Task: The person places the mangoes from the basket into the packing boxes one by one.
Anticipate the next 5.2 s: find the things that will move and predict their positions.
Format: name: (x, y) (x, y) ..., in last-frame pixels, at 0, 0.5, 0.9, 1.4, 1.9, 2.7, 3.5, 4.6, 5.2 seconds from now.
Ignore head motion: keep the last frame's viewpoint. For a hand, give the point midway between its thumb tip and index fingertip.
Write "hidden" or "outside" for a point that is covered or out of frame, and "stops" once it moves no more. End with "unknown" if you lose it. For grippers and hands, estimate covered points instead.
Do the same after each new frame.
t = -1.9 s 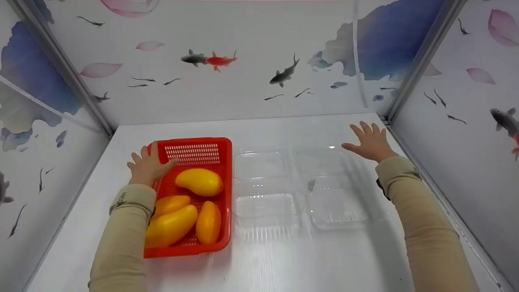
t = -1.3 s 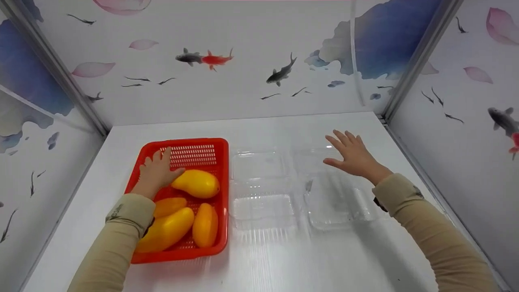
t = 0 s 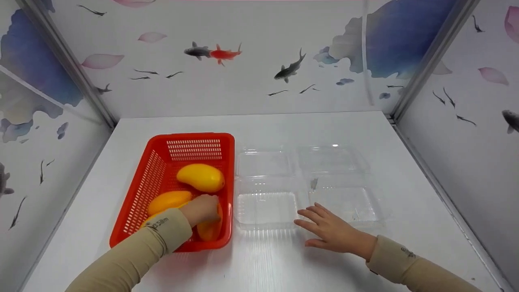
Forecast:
large yellow mango: (201, 177) (204, 177) (206, 177) (203, 177) (202, 175) (220, 150) (283, 188) (283, 203) (281, 205)

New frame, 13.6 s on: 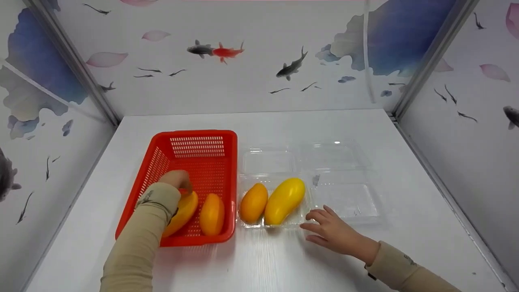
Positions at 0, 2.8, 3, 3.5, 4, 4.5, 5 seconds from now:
clear plastic clamshell box: (272, 186) (284, 181) (286, 181) (285, 178) (283, 177) (280, 183) (280, 191)
left hand: (195, 190) (254, 151) (255, 150) (250, 130) (255, 128) (267, 145) (283, 175)
right hand: (306, 233) (329, 229) (330, 230) (328, 225) (321, 223) (315, 222) (316, 231)

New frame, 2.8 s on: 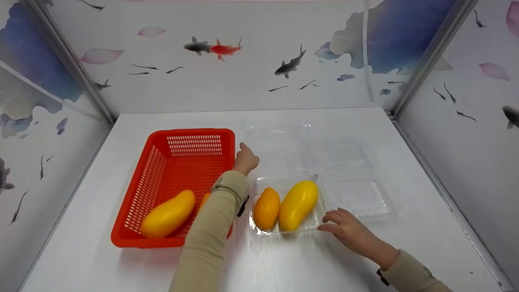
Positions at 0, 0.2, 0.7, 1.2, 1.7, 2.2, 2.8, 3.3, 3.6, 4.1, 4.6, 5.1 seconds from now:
clear plastic clamshell box: (282, 180) (284, 180) (284, 177) (281, 177) (278, 182) (278, 191) (279, 195) stops
left hand: (252, 150) (253, 149) (248, 129) (253, 127) (265, 144) (281, 175) (281, 194) (280, 195) (277, 191) stops
right hand: (327, 229) (328, 230) (327, 225) (319, 223) (313, 221) (314, 231) (318, 216) (314, 216) (313, 217) (314, 216) (294, 234) (240, 218)

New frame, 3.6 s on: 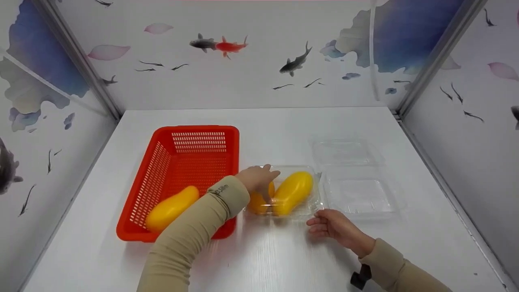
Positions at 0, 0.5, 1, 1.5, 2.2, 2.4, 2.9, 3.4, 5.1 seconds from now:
clear plastic clamshell box: (283, 192) (283, 192) (283, 192) (283, 192) (283, 192) (282, 192) (281, 191) (276, 175) (267, 143)
right hand: (316, 215) (317, 214) (297, 232) (244, 215) (244, 225) (265, 229) (302, 211) (294, 192) (378, 161)

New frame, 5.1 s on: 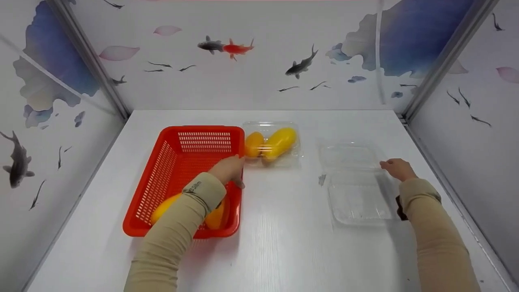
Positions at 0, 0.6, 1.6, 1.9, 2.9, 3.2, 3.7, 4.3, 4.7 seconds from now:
clear plastic clamshell box: (357, 180) (356, 183) (316, 182) (297, 179) (281, 183) (283, 187) (284, 188) (279, 183) (278, 181)
right hand: (383, 164) (389, 167) (351, 166) (333, 166) (313, 167) (320, 174) (327, 201) (319, 200) (317, 199)

